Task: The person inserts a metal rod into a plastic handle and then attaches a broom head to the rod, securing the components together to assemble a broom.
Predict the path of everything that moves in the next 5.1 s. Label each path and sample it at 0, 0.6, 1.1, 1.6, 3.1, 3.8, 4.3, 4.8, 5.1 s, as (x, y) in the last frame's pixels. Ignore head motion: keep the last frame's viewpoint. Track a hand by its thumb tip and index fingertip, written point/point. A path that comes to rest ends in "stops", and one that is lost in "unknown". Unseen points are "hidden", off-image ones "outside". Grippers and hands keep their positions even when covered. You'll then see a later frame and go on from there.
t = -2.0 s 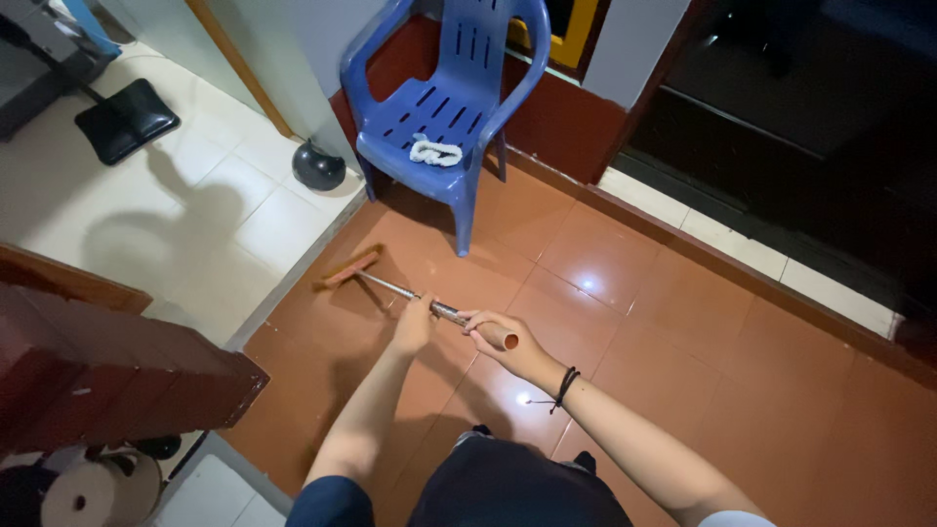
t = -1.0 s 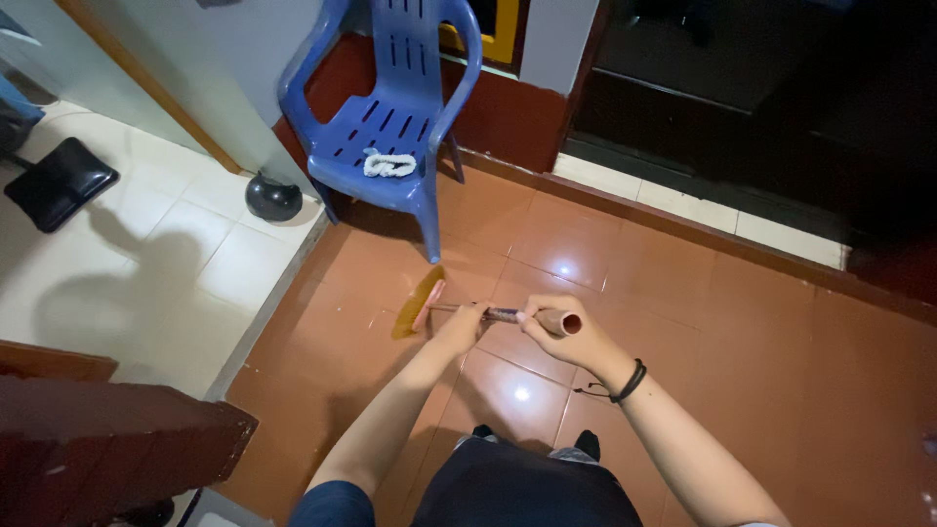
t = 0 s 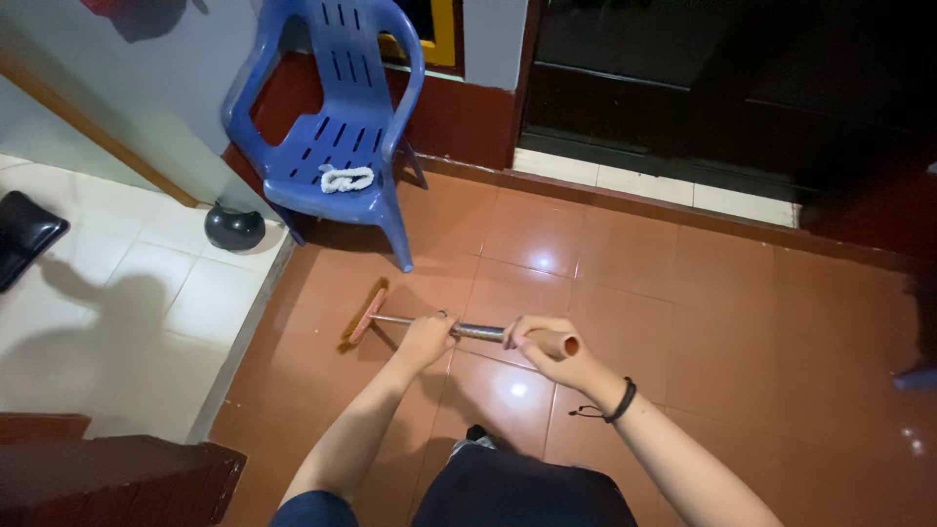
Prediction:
broom with metal rod and yellow bristles: (461, 329) (488, 345) (545, 352) (575, 358) (628, 395) (558, 388) (622, 410) (617, 410) (583, 396)
left hand: (453, 337)/(456, 326) (477, 343)/(478, 341) (529, 355)/(537, 348) (553, 361)/(557, 347) (596, 391)/(601, 371) (535, 381)/(541, 375) (596, 407)/(602, 396) (580, 397)/(588, 383) (555, 387)/(557, 380)
right hand: (517, 343)/(516, 347) (529, 366)/(531, 368) (578, 373)/(587, 379) (647, 378)/(650, 391) (727, 433)/(725, 450) (625, 424)/(625, 430) (690, 448)/(691, 462) (727, 479)/(725, 483) (667, 442)/(665, 448)

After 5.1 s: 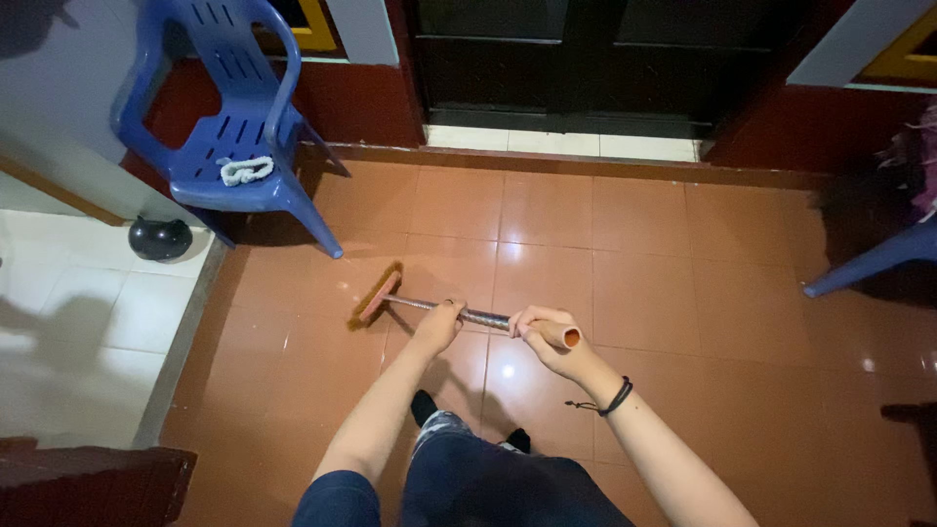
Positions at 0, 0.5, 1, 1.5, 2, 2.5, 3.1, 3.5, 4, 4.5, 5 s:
broom with metal rod and yellow bristles: (468, 315) (514, 328) (507, 316) (423, 304) (468, 312) (479, 312) (408, 303) (432, 321) (502, 340) (519, 338) (455, 324)
left hand: (459, 320)/(461, 313) (504, 334)/(509, 325) (494, 326)/(499, 309) (420, 312)/(423, 305) (463, 323)/(471, 310) (483, 326)/(485, 312) (407, 310)/(411, 304) (426, 327)/(431, 320) (492, 345)/(496, 340) (505, 347)/(513, 327) (443, 327)/(446, 320)
right hand: (521, 330)/(522, 337) (561, 330)/(564, 345) (580, 327)/(578, 339) (466, 321)/(465, 322) (494, 316)/(500, 330) (527, 322)/(530, 340) (440, 321)/(440, 326) (454, 342)/(458, 345) (524, 359)/(532, 371) (576, 364)/(581, 371) (498, 354)/(499, 356)

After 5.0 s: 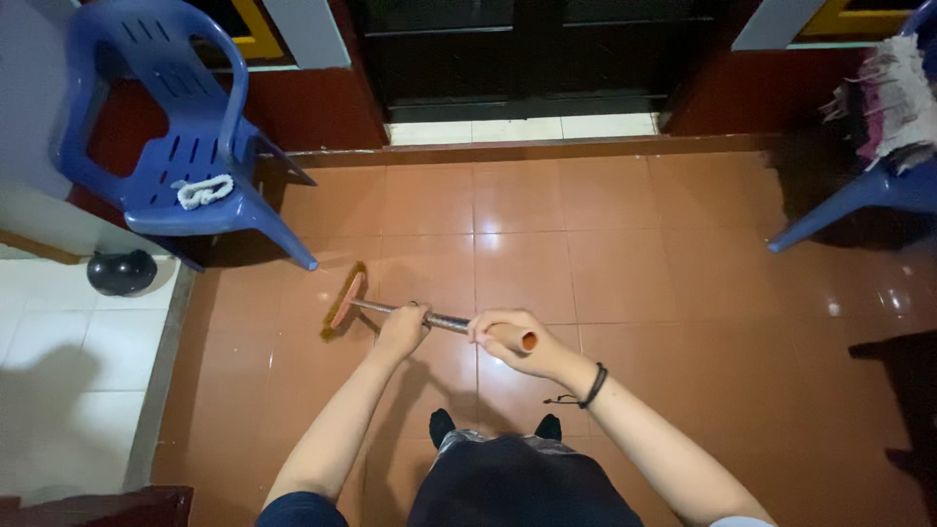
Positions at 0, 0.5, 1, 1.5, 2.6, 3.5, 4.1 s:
broom with metal rod and yellow bristles: (435, 319) (445, 333) (505, 322) (544, 314) (466, 319) (571, 313) (559, 309)
left hand: (425, 323)/(427, 316) (439, 335)/(442, 326) (497, 329)/(500, 317) (539, 327)/(537, 315) (459, 327)/(457, 319) (564, 323)/(562, 314) (545, 320)/(543, 304)
right hand: (479, 343)/(481, 345) (469, 356)/(472, 357) (522, 337)/(530, 344) (594, 321)/(601, 331) (522, 323)/(524, 326) (620, 310)/(638, 320) (630, 294)/(622, 285)

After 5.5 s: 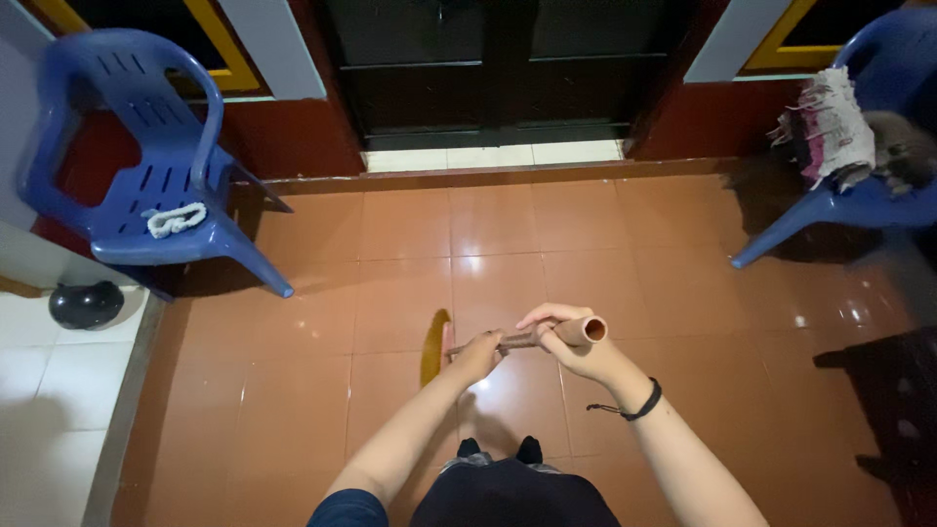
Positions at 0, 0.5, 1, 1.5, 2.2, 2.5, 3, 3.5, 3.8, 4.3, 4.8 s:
broom with metal rod and yellow bristles: (507, 341) (507, 345) (434, 347) (430, 352) (530, 335) (548, 333) (504, 337) (506, 350) (546, 346) (632, 333) (664, 333)
left hand: (503, 351)/(505, 345) (506, 357)/(506, 340) (431, 362)/(432, 339) (427, 365)/(426, 354) (530, 348)/(535, 334) (543, 346)/(535, 337) (489, 347)/(484, 337) (489, 359)/(488, 352) (527, 358)/(525, 353) (612, 346)/(606, 342) (635, 342)/(628, 335)
right hand: (539, 331)/(525, 329) (543, 340)/(531, 338) (497, 336)/(488, 338) (465, 354)/(462, 360) (555, 321)/(547, 325) (588, 316)/(578, 317) (571, 309)/(564, 312) (559, 339)/(554, 344) (601, 332)/(599, 340) (688, 310)/(689, 322) (772, 302)/(766, 314)

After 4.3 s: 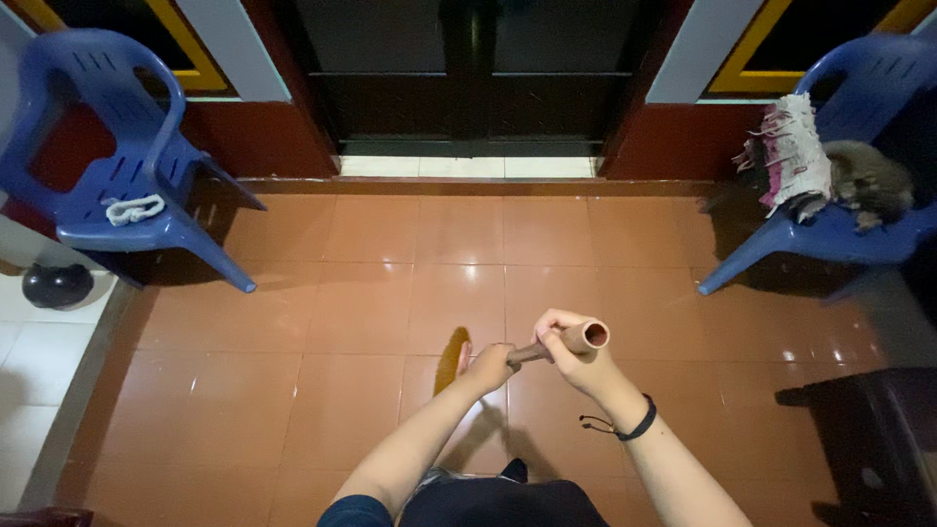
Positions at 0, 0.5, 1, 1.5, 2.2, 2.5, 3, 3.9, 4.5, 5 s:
broom with metal rod and yellow bristles: (518, 354) (535, 356) (459, 356) (463, 365) (515, 368) (501, 369) (422, 365) (460, 368) (530, 376) (493, 364)
left hand: (519, 366)/(515, 362) (531, 364)/(526, 356) (456, 363)/(453, 357) (462, 376)/(456, 370) (519, 380)/(529, 369) (507, 378)/(505, 373) (426, 368)/(425, 364) (468, 378)/(469, 372) (535, 383)/(530, 376) (486, 369)/(487, 360)
right hand: (542, 333)/(541, 345) (602, 330)/(597, 343) (526, 339)/(524, 347) (507, 353)/(503, 361) (529, 357)/(520, 361) (536, 360)/(527, 351) (482, 363)/(471, 354) (473, 359)/(463, 359) (552, 372)/(540, 357) (555, 353)/(544, 350)

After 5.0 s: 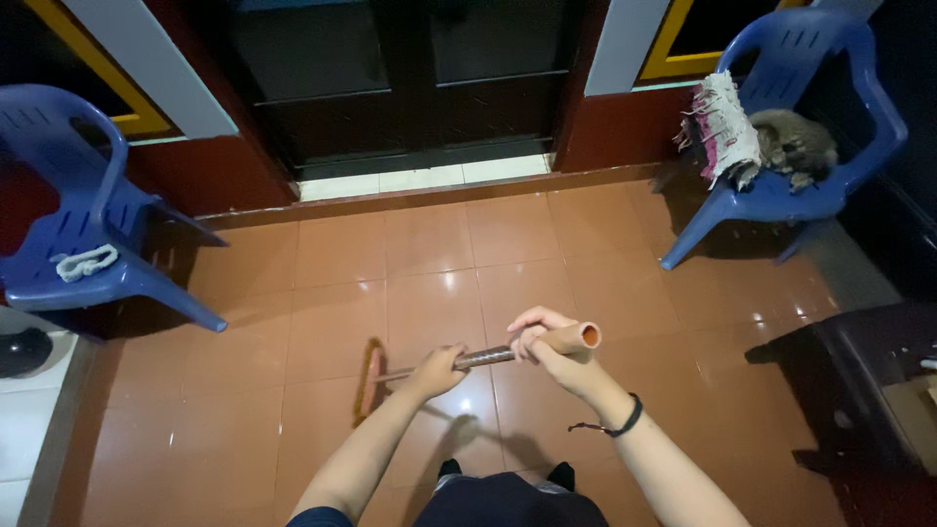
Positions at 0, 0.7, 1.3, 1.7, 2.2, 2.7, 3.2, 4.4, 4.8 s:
broom with metal rod and yellow bristles: (470, 360) (476, 359) (545, 350) (579, 345) (537, 342) (490, 355) (528, 351) (544, 348) (478, 362)
left hand: (467, 367)/(466, 359) (473, 368)/(470, 367) (541, 363)/(542, 366) (593, 356)/(598, 330) (530, 354)/(525, 348) (483, 366)/(478, 361) (522, 365)/(518, 364) (537, 356)/(528, 350) (474, 368)/(468, 362)
right hand: (526, 337)/(515, 335) (510, 340)/(502, 343) (563, 335)/(551, 332) (600, 340)/(582, 326) (603, 308)/(592, 309) (540, 337)/(532, 340) (576, 328)/(566, 333) (624, 317)/(608, 310) (544, 343)/(532, 338)

